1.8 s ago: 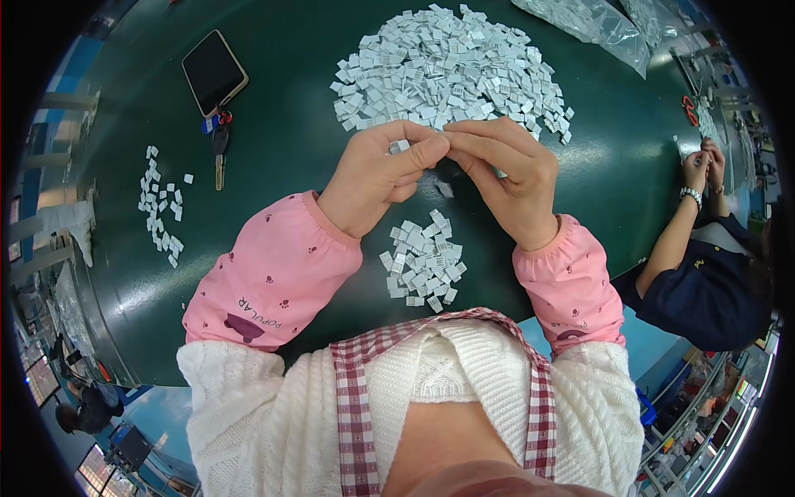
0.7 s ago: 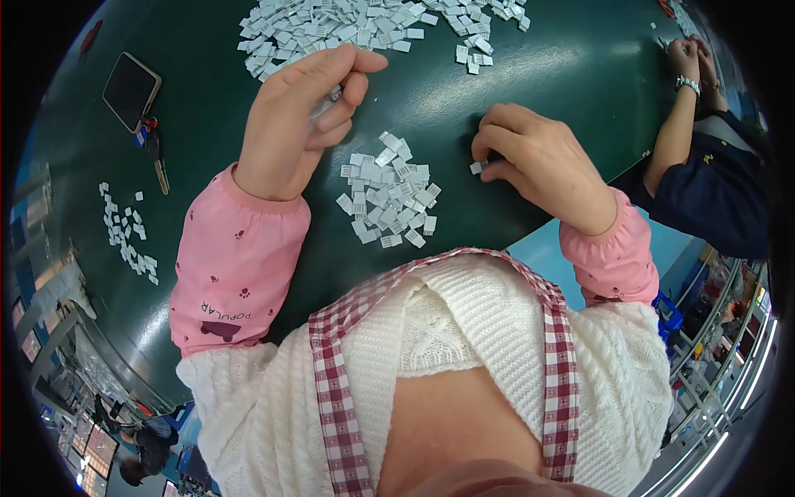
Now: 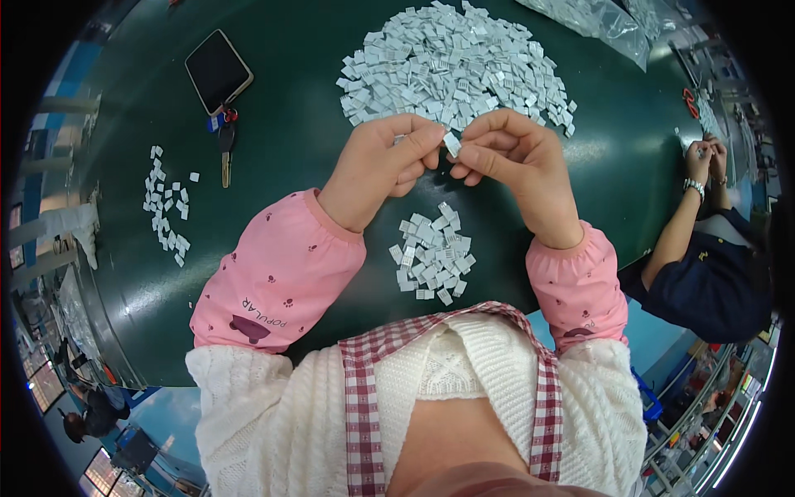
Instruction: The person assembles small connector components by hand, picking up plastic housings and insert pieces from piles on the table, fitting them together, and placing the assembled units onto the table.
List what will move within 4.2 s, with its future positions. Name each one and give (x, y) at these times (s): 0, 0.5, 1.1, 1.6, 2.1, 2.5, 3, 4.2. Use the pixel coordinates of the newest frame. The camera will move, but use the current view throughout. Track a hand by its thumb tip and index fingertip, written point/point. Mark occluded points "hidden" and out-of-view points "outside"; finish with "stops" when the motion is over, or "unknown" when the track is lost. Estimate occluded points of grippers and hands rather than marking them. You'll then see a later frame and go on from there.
small white connector housing: hidden hidden hidden (529, 158) (528, 159) (468, 148) (444, 128) (444, 139)
handful of white connector pieces: (399, 139) (403, 154) (409, 172) hidden hidden hidden hidden hidden
left hand: (436, 131)/(440, 145) (434, 137)/(441, 148) (438, 145)/(445, 159) (475, 225)/(480, 230) (472, 229)/(482, 226) (456, 157)/(464, 146) (428, 126)/(441, 127) (428, 130)/(443, 142)
right hand: (467, 153)/(465, 139) (467, 152)/(464, 139) (496, 142)/(495, 133) (548, 147)/(548, 139) (541, 157)/(542, 152) (488, 158)/(482, 145) (458, 144)/(455, 129) (461, 141)/(449, 125)

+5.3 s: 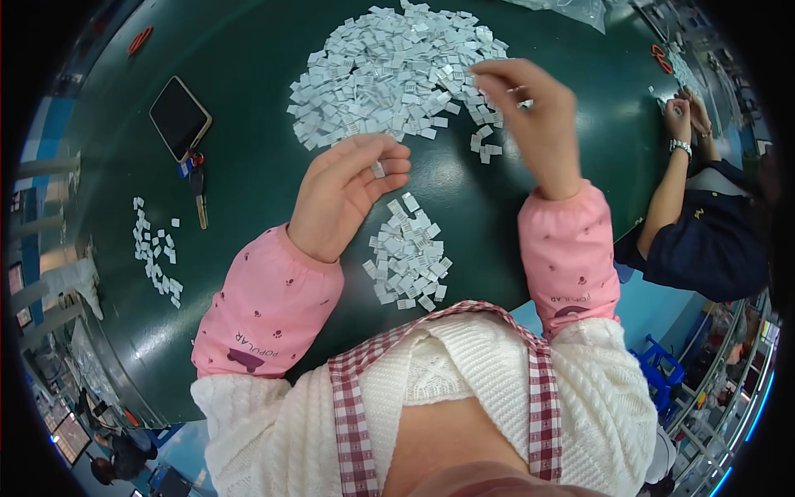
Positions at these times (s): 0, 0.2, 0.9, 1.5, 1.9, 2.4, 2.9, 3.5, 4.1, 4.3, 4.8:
small white connector housing: hidden (491, 118) (452, 129) (403, 146) (403, 148) (395, 148) (383, 171) hidden hidden hidden hidden
small white connector housing: hidden hidden hidden hidden hidden hidden (482, 132) (436, 135) (411, 152) (410, 152) (389, 156)
left hand: (375, 146)/(395, 141) (375, 150)/(394, 143) (392, 144)/(409, 137) (390, 142)/(412, 130) (389, 145)/(416, 133) (386, 144)/(411, 131) (382, 152)/(407, 139) (397, 151)/(412, 144) (394, 145)/(409, 155) (395, 146)/(409, 156) (379, 145)/(399, 146)
right hand: (475, 98)/(464, 86) (511, 117)/(503, 106) (430, 150)/(416, 139) (420, 161)/(416, 151) (419, 163)/(416, 153) (486, 102)/(486, 92) (496, 136)/(485, 125) (450, 137)/(440, 130) (422, 157)/(412, 141) (422, 157)/(412, 140) (504, 144)/(499, 134)

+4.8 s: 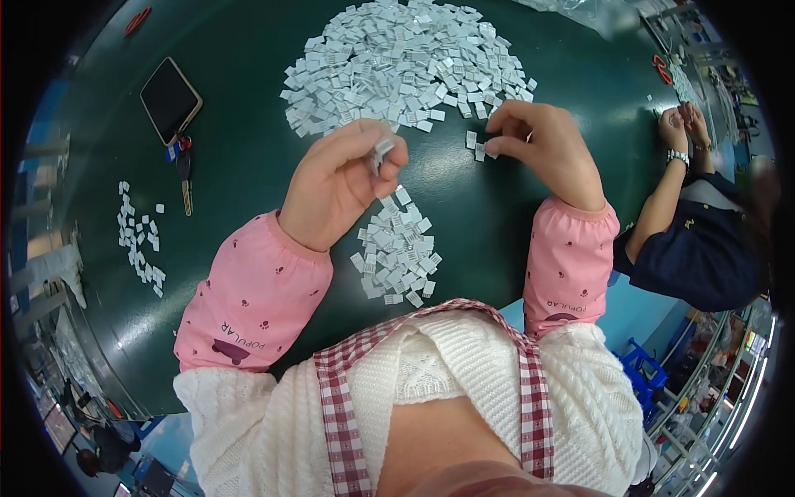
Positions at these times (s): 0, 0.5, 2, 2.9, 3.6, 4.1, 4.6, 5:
small white connector housing: (471, 139) (464, 135) (406, 179) hidden hidden hidden hidden hidden
small white connector housing: hidden hidden hidden (430, 142) (409, 162) (406, 168) stops
handful of white connector pieces: hidden hidden (392, 193) hidden (371, 183) stops
left hand: (374, 135)/(394, 137) (396, 146)/(414, 155) (404, 150)/(425, 169) (399, 151)/(412, 155) (393, 148)/(401, 164) (394, 154)/(394, 174) unknown
right hand: (500, 142)/(495, 131) (479, 149)/(471, 137) (433, 160)/(422, 148) (449, 147)/(448, 144) (414, 180)/(421, 175) (410, 187)/(416, 182) stops

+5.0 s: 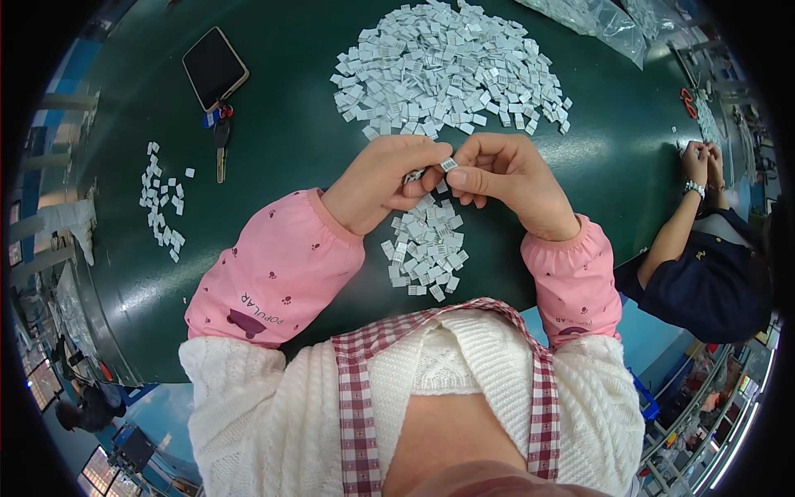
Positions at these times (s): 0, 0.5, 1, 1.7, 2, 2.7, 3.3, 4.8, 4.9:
small white connector housing: (448, 165) (449, 163) (438, 158) hidden hidden (425, 138) (424, 137) hidden hidden
small white connector housing: hidden hidden hidden hidden (488, 125) (427, 158) (427, 161) (437, 144) (435, 142)
handful of white connector pieces: (414, 175) (415, 175) (409, 168) (410, 172) hidden hidden (387, 148) (394, 162) (394, 158)
left hand: (440, 150)/(435, 169) (443, 151)/(436, 168) (430, 149)/(428, 161) (432, 152)/(427, 164) (407, 124)/(409, 135) (417, 124)/(408, 143) (417, 117)/(409, 134) (423, 134)/(431, 147) (424, 131)/(431, 144)
right hand: (450, 181)/(455, 180) (452, 180)/(457, 181) (554, 118)/(553, 117) (498, 147)/(495, 138) (499, 142)/(488, 130) (439, 146)/(426, 156) (439, 151)/(430, 155) (444, 161)/(443, 136) (445, 160)/(442, 137)

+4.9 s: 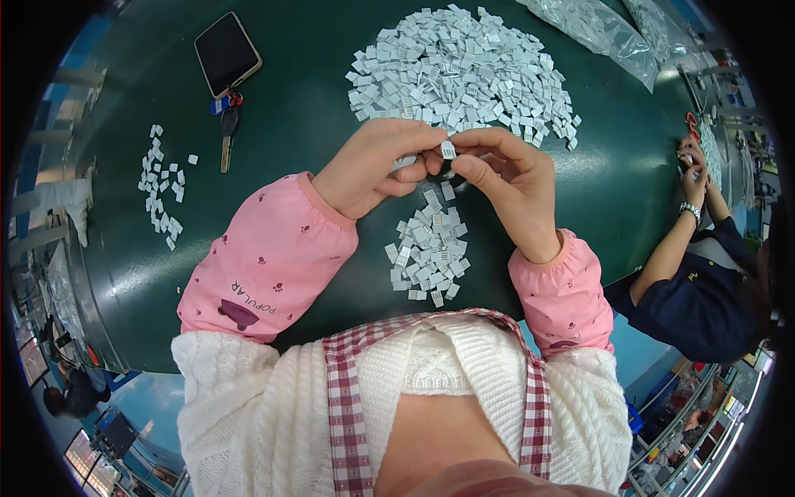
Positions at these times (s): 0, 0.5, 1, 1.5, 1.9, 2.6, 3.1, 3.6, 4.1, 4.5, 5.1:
small white connector housing: (447, 149) (446, 150) (445, 151) (448, 151) (445, 153) (428, 149) hidden hidden hidden hidden hidden
handful of white connector pieces: (405, 162) (402, 163) (404, 164) (404, 163) (405, 163) (399, 157) (396, 153) (398, 161) (396, 150) (394, 142) (395, 140)
left hand: (437, 137)/(443, 151) (434, 136)/(437, 154) (435, 139)/(438, 157) (437, 139)/(441, 152) (436, 138)/(438, 153) (432, 124)/(442, 142) (419, 124)/(437, 137) (426, 137)/(436, 151) (438, 131)/(450, 145) (414, 106)/(433, 121) (387, 103)/(408, 107)
right hand: (455, 168)/(454, 145) (453, 163)/(452, 147) (453, 163)/(454, 150) (456, 163)/(453, 148) (453, 166)/(452, 147) (529, 131)/(532, 109) (511, 132)/(511, 122) (512, 136)/(512, 130) (487, 126)/(487, 120) (492, 119)/(482, 108) (491, 120)/(485, 109)

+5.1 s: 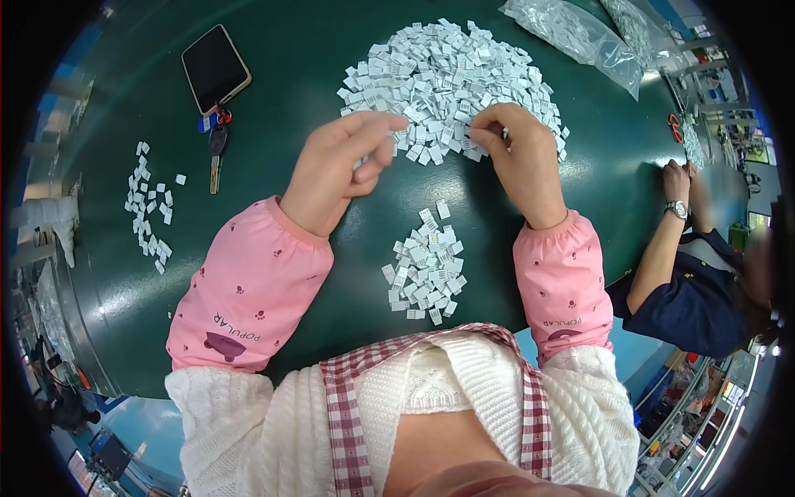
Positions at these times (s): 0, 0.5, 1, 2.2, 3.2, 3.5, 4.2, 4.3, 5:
small white connector housing: hidden (443, 140) (433, 154) hidden hidden hidden hidden hidden hidden
handful of white connector pieces: (389, 159) (389, 157) (392, 175) (378, 168) (394, 172) (399, 174) (405, 197) (398, 195) (395, 193)
left hand: (380, 122)/(401, 125) (425, 153)/(430, 162) (417, 145)/(425, 160) (401, 130)/(422, 142) (426, 156)/(432, 164) (439, 174)/(443, 182) (428, 156)/(444, 176) (421, 155)/(438, 175) (417, 159)/(436, 174)
right hand: (482, 136)/(476, 125) (456, 151)/(447, 131) (442, 167)/(445, 155) (476, 128)/(475, 112) (454, 143)/(446, 150) (454, 147)/(445, 157) (459, 156)/(451, 159) (504, 125)/(499, 122) (502, 125)/(503, 118)

